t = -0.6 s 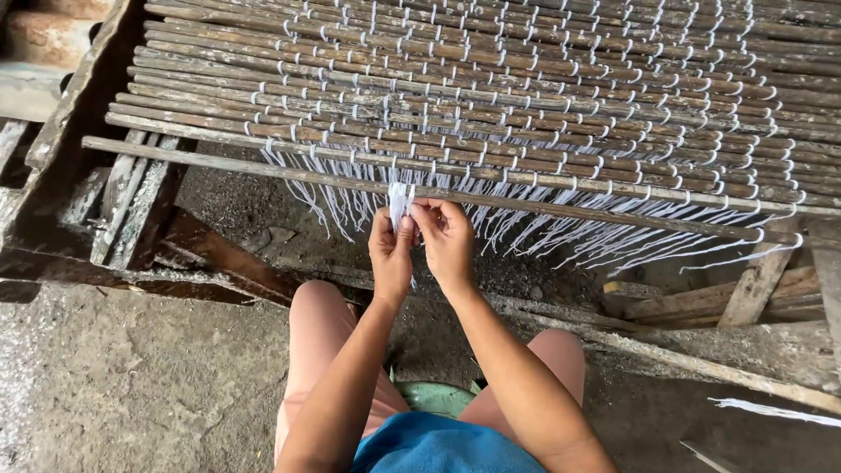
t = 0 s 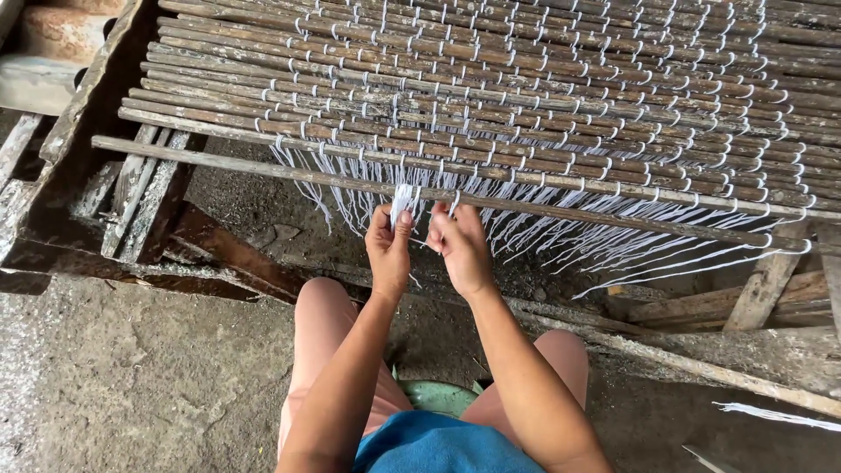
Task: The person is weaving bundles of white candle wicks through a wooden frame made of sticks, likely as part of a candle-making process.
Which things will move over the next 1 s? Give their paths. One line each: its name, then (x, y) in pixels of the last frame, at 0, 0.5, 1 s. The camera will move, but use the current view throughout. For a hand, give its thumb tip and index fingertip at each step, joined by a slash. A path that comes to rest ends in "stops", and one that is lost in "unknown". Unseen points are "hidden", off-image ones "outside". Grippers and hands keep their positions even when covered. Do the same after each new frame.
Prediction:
bundle of white wicks: (403, 202) (385, 201) (370, 200)
single white wick: (452, 208) (488, 217) (652, 257)
left hand: (404, 212)/(408, 216) (393, 209)/(393, 211) (390, 209)/(392, 208)
right hand: (438, 217)/(440, 209) (483, 204)/(472, 216) (682, 239)/(662, 245)

